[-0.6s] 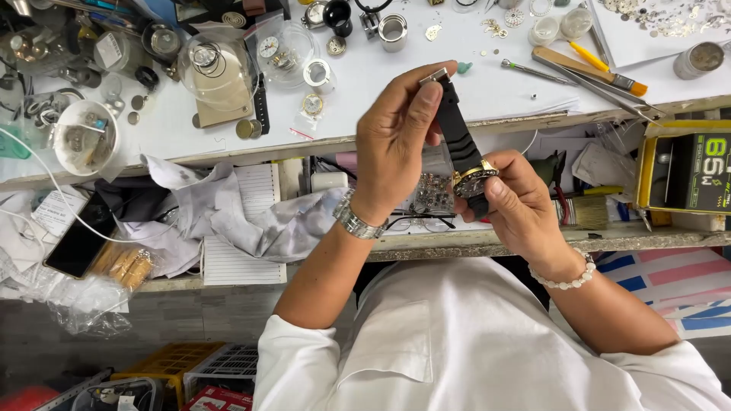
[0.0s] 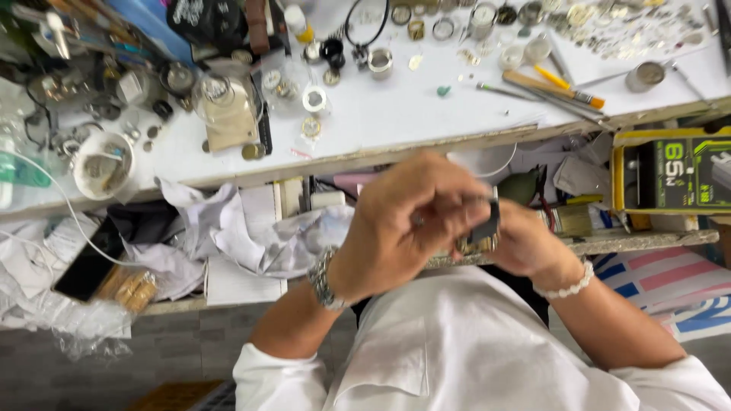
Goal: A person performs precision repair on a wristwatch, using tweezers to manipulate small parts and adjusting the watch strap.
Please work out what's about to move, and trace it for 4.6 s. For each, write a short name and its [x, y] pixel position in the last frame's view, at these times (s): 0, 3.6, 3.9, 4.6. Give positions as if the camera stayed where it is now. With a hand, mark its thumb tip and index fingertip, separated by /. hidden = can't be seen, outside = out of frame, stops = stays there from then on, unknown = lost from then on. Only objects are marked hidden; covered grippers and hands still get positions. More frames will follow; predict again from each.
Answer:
gold wristwatch with black strap: [480, 234] hidden [556, 301] [595, 227]
left hand: [480, 208]/[482, 196] [591, 296]/[598, 290] [489, 315]/[495, 295] [517, 260]/[508, 255]

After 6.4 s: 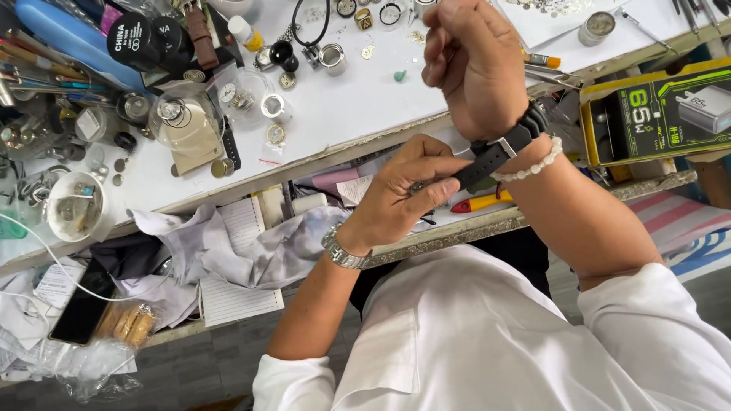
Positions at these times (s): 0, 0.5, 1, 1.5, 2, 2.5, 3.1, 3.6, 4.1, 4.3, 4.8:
gold wristwatch with black strap: [516, 135] [486, 138] [478, 139] [491, 177] [514, 232] [621, 151] [648, 128] [567, 105] [594, 91] [549, 134] [517, 118]
steel tweezers: [553, 78] [553, 78] [553, 78] [553, 78] [553, 78] [553, 78] [531, 65] [516, 61] [525, 49] [490, 114] [447, 92]
left hand: [453, 182]/[470, 164] [475, 163]/[476, 145] [461, 165]/[463, 145] [472, 194]/[424, 144] [491, 248]/[487, 193] [440, 191]/[441, 157] [428, 176]/[429, 160] [425, 172]/[425, 156] stops
right hand: [446, 6]/[431, 21] [404, 36]/[395, 54] [411, 34]/[397, 51] [445, 49]/[433, 66] [463, 130]/[427, 141] [507, 84]/[510, 79] [545, 64]/[544, 52] [495, 54]/[490, 46] [498, 55]/[500, 28] [474, 97]/[479, 79] [439, 82]/[431, 71]

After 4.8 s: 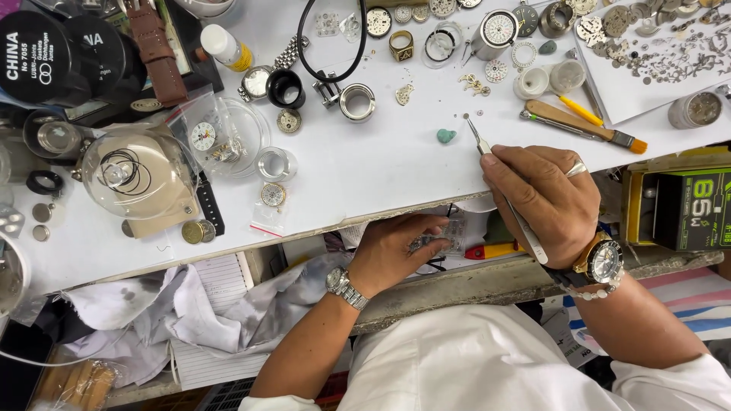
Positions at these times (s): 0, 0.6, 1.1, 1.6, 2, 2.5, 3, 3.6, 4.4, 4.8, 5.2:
gold wristwatch with black strap: [601, 261] [581, 231] [618, 263] [603, 250] [591, 234] [600, 238] [587, 229] [599, 245] [605, 245] [589, 208] [653, 265]
steel tweezers: [506, 192] [479, 156] [528, 190] [506, 176] [502, 158] [523, 160] [510, 152] [534, 168] [538, 160] [507, 123] [604, 175]
right hand: [493, 169]/[488, 161] [468, 139]/[457, 121] [508, 169]/[507, 164] [489, 155]/[482, 153] [480, 141]/[478, 131] [486, 144]/[496, 138] [477, 134]/[482, 131] [504, 152]/[507, 149] [498, 139]/[503, 138] [466, 112]/[468, 105] [572, 154]/[577, 134]

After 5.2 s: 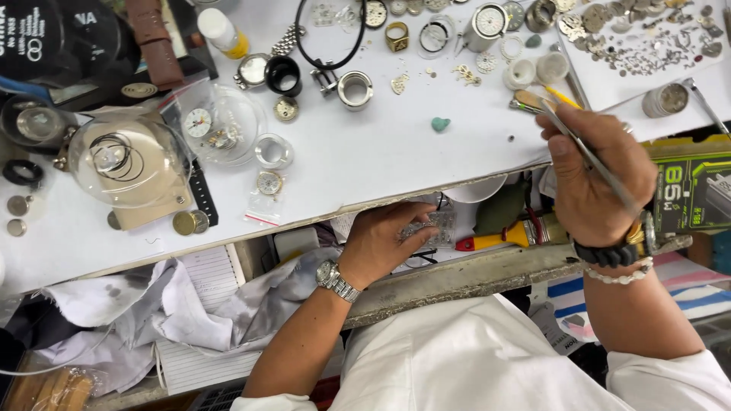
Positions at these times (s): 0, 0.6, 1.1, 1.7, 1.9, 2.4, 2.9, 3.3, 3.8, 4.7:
gold wristwatch with black strap: [637, 235] [615, 237] [620, 229] [594, 254] [594, 289] [582, 307] [568, 311] [565, 308] [578, 316] [578, 313]
steel tweezers: [588, 156] [519, 166] [529, 151] [548, 171] [546, 207] [512, 253] [495, 254] [495, 252] [513, 253] [511, 256]
clear compartment box of small parts: [432, 228] [432, 228] [432, 228] [432, 228] [432, 228] [432, 228] [427, 229] [424, 232] [433, 224] [393, 215]
left hand: [433, 234]/[431, 208] [434, 235]/[439, 214] [432, 234]/[436, 212] [425, 222]/[426, 199] [409, 245]/[416, 195] [382, 238]/[414, 208] [416, 219]/[411, 197] [417, 224]/[415, 203] [402, 247]/[421, 211] [382, 244]/[377, 208]
right hand: [560, 135]/[563, 116] [502, 154]/[493, 147] [509, 144]/[504, 133] [517, 155]/[523, 151] [509, 193]/[525, 199] [490, 243]/[491, 245] [477, 244]/[477, 247] [478, 238]/[477, 242] [496, 247]/[497, 247] [493, 249]/[495, 249]

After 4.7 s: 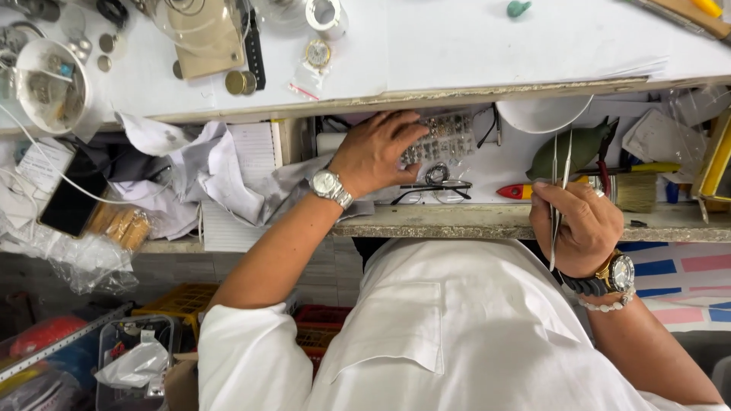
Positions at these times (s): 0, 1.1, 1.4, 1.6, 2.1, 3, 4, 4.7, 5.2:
gold wristwatch with black strap: [617, 274] [614, 269] [613, 268] [615, 267] [627, 258] [627, 280] [622, 272] stops
steel tweezers: [557, 200] [553, 197] [553, 198] [553, 196] [536, 203] [554, 208] stops
stained white cloth: [234, 177] [249, 175] [248, 180] [242, 160] [179, 156] [159, 186] stops
clear compartment box of small parts: [440, 139] [428, 119] [428, 119] [428, 119] [428, 119] [433, 140] [149, 63] [147, 71] [147, 71]
small paper receipt: hidden [398, 136] [398, 136] [398, 136] [398, 136] [398, 136] [398, 136] [422, 135] hidden
left hand: [421, 169]/[425, 129] [348, 181]/[356, 162] [336, 176]/[340, 164] [260, 172]/[261, 158] [237, 172]/[194, 139] [419, 175]/[418, 128] [171, 72]/[142, 68] [406, 138]/[412, 133] [445, 131]/[451, 120]
right hand: [540, 191]/[541, 188] [538, 189]/[537, 186] [537, 187]/[536, 185] [537, 186]/[537, 187] [513, 196]/[506, 183] [528, 201]/[531, 188] stops

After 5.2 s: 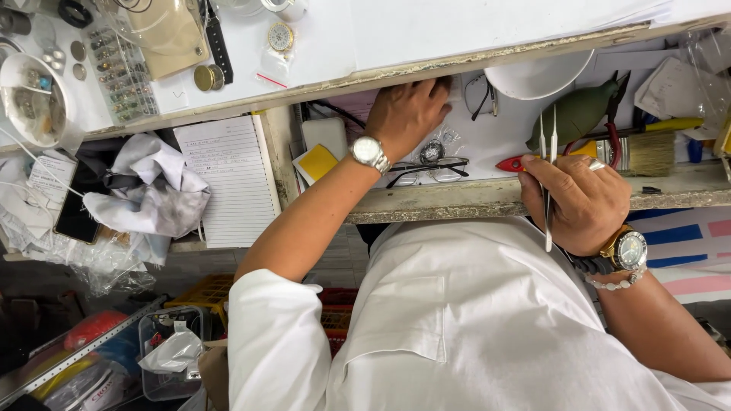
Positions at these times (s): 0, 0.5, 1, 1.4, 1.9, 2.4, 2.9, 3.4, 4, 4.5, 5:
gold wristwatch with black strap: [627, 249] [626, 248] [623, 253] [622, 254] [620, 254] [618, 255] [620, 254] [613, 260] [603, 255] [603, 261] [606, 260]
steel tweezers: [548, 177] [548, 176] [548, 177] [551, 177] [551, 180] [539, 185] [567, 180] [554, 185] [542, 179] [537, 188] [539, 188]
small paper receipt: hidden hidden hidden [407, 127] hidden hidden hidden hidden hidden outside outside
small clear bag of black rings: [435, 150] [435, 150] [435, 150] [435, 150] [435, 150] [435, 150] [436, 151] hidden hidden outside outside
small zip bag with watch movement: [278, 49] [278, 49] [278, 49] [278, 49] [278, 49] [278, 49] [278, 49] [278, 49] [278, 49] [278, 49] [246, 72]
left hand: [437, 106]/[442, 93] [399, 127]/[417, 106] [402, 119]/[421, 106] [395, 128]/[398, 110] outside/[17, 105] [11, 98]/outside [413, 156]/[417, 148] [420, 143]/[420, 144] outside [269, 106]/[244, 84] [224, 80]/[223, 77]
right hand: [527, 171]/[527, 162] [526, 170]/[528, 160] [522, 168]/[528, 158] [522, 164]/[527, 153] [523, 168]/[529, 155] [515, 174]/[520, 164] [546, 165]/[545, 162] [529, 176]/[530, 162] [518, 170]/[523, 160] [516, 176]/[516, 167] [517, 175]/[517, 166]

